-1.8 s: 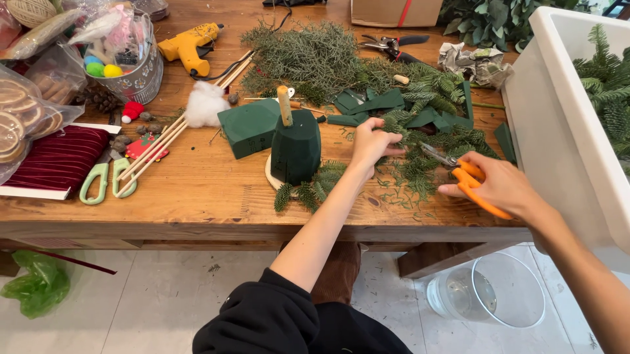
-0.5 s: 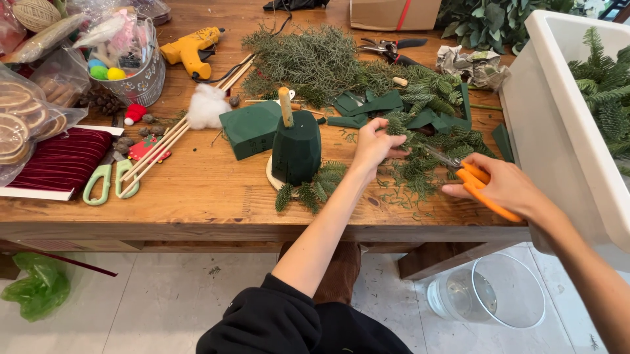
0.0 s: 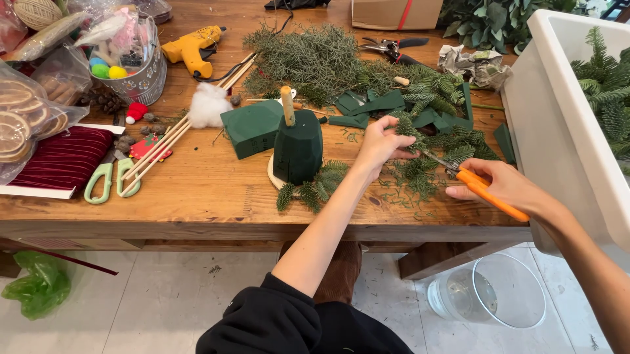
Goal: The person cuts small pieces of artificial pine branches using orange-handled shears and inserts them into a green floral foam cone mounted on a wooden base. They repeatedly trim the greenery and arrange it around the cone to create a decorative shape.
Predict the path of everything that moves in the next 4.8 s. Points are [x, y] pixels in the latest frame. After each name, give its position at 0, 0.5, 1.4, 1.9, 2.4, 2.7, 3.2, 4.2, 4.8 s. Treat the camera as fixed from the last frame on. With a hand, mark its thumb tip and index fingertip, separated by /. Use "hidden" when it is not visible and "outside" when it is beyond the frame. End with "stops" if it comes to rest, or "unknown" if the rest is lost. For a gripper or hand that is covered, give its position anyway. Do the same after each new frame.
orange-handled shears: [474, 184] [473, 183] [459, 181] stops
small pine sprig: [407, 131] [407, 132] [283, 222] [283, 212] [269, 210] [268, 201] [265, 193] [263, 190] [270, 186]
left hand: [415, 140]/[403, 122] [415, 141]/[405, 125] [291, 212]/[279, 221] [287, 206]/[287, 202] [294, 223]/[268, 190] [278, 200]/[273, 187] [273, 194]/[272, 186] [272, 192]/[274, 188] [274, 189]/[274, 187]
right hand: [446, 190]/[470, 190] [444, 193]/[458, 190] [320, 220]/[315, 204] [300, 199]/[301, 201] [288, 196]/[291, 199] [284, 191]/[285, 193] [373, 169]/[366, 178] [334, 182]/[352, 135] [295, 170]/[305, 124]

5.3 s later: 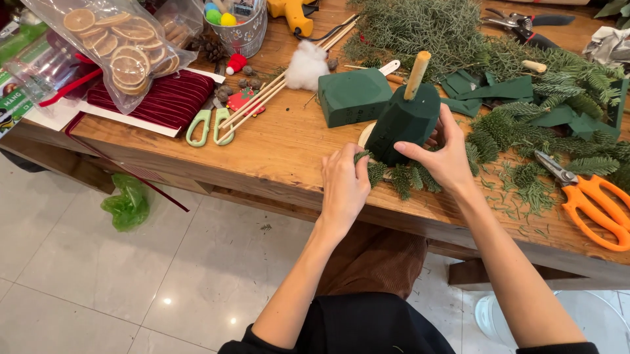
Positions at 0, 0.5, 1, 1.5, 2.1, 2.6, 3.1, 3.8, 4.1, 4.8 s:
orange-handled shears: [585, 196] [585, 196] [585, 196] [585, 196] [585, 196] [585, 196] [576, 187] [621, 187] [624, 185] [623, 190]
left hand: [365, 158]/[365, 156] [371, 157]/[371, 156] [369, 162]/[362, 151] [369, 160]/[367, 158] [372, 159]/[370, 157] [330, 154]/[329, 144] [361, 167]/[369, 157] [488, 189]/[501, 181] [495, 139]/[484, 120] [551, 82]/[535, 75]
right hand: [399, 142]/[417, 102] [394, 142]/[413, 102] [393, 142]/[412, 99] [394, 142]/[413, 100] [391, 142]/[413, 100] [475, 151]/[477, 122] [573, 199]/[583, 180] [608, 205]/[626, 167] [606, 179]/outside [612, 184]/outside

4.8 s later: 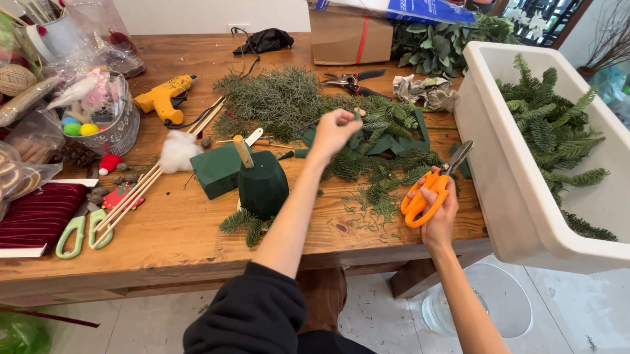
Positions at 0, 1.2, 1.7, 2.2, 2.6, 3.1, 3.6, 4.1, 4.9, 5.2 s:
orange-handled shears: [433, 189] [434, 190] [434, 189] [434, 189] [430, 185] [417, 221] [418, 221] [410, 218] [407, 211] [412, 207]
small pine sprig: hidden hidden hidden hidden [356, 162] [346, 177] [351, 179] [356, 185] [356, 177] [351, 174]
left hand: [367, 124]/[358, 120] [360, 120]/[360, 116] [403, 121]/[400, 120] [408, 137]/[396, 116] [372, 163]/[362, 151] [355, 173]/[349, 165] [351, 179]/[352, 170] [351, 189]/[356, 174] [351, 184]/[357, 172] [343, 181]/[348, 166]
right hand: [424, 187]/[434, 170] [424, 187]/[433, 170] [424, 187]/[433, 170] [424, 189]/[435, 171] [417, 186]/[431, 165] [395, 241]/[409, 211] [393, 237]/[412, 211] [385, 234]/[403, 206] [389, 222]/[401, 204] [391, 216]/[402, 207]

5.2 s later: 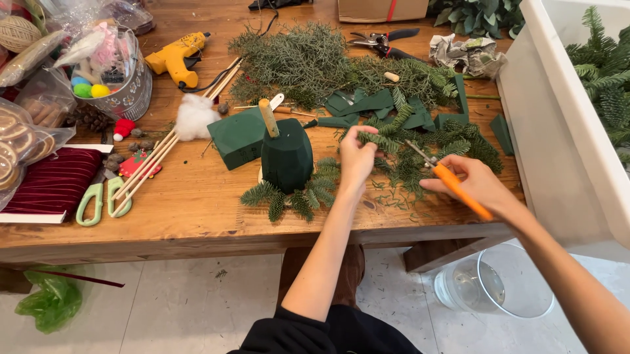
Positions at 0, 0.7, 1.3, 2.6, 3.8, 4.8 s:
green foam cone on wooden base: [286, 156] [286, 156] [286, 156] [286, 156] [301, 159] [299, 158]
small pine sprig: [380, 142] [393, 138] [388, 136] [217, 192] [264, 198] [271, 193]
left hand: [370, 150]/[377, 133] [387, 147]/[394, 126] [377, 148]/[389, 129] [234, 196]/[232, 184] [270, 203]/[268, 192] [275, 196]/[274, 197]
right hand: [424, 188]/[435, 180] [428, 178]/[458, 181] [421, 178]/[451, 179] [343, 180]/[343, 181] [355, 154]/[333, 137] [307, 186]/[309, 151]

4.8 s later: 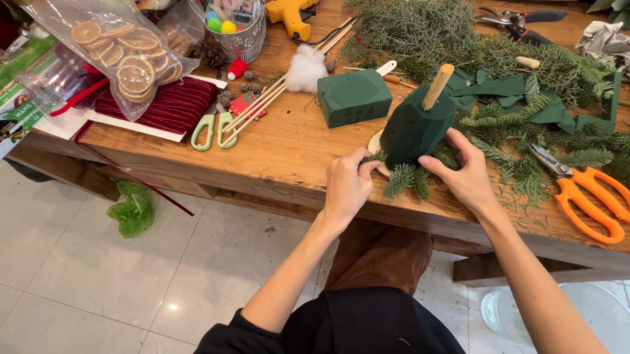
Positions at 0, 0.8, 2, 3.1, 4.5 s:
orange-handled shears: [581, 190] [581, 190] [581, 190] [581, 190] [591, 182]
left hand: [378, 162]/[376, 163] [386, 159]/[384, 161] [365, 156]/[362, 156] [379, 157]/[377, 157] [424, 161]/[425, 155]
right hand: [418, 159]/[428, 123] [417, 156]/[429, 126] [606, 183]/[595, 170] [400, 163]/[434, 125] [554, 188]/[556, 166]

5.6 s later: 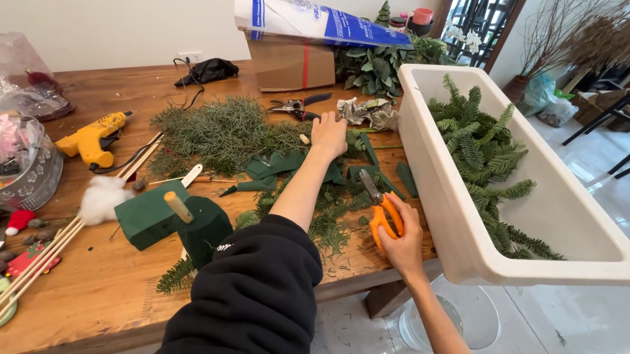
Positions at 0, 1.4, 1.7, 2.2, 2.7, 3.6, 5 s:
orange-handled shears: [382, 208] [344, 273] [339, 278] [340, 270] [338, 275] [359, 252] [363, 252]
small pine sprig: hidden [280, 236] [278, 240] [280, 238] [285, 234] [291, 210] [305, 210]
left hand: [344, 143]/[342, 127] [294, 231]/[296, 221] [271, 232]/[284, 227] [295, 233]/[286, 229] [301, 235]/[296, 226] [301, 218]/[293, 199] [314, 216]/[309, 202]
right hand: [380, 225]/[386, 191] [333, 259]/[334, 271] [326, 259]/[336, 281] [325, 278]/[337, 259] [325, 254]/[338, 279] [346, 267]/[361, 242] [351, 247]/[368, 259]

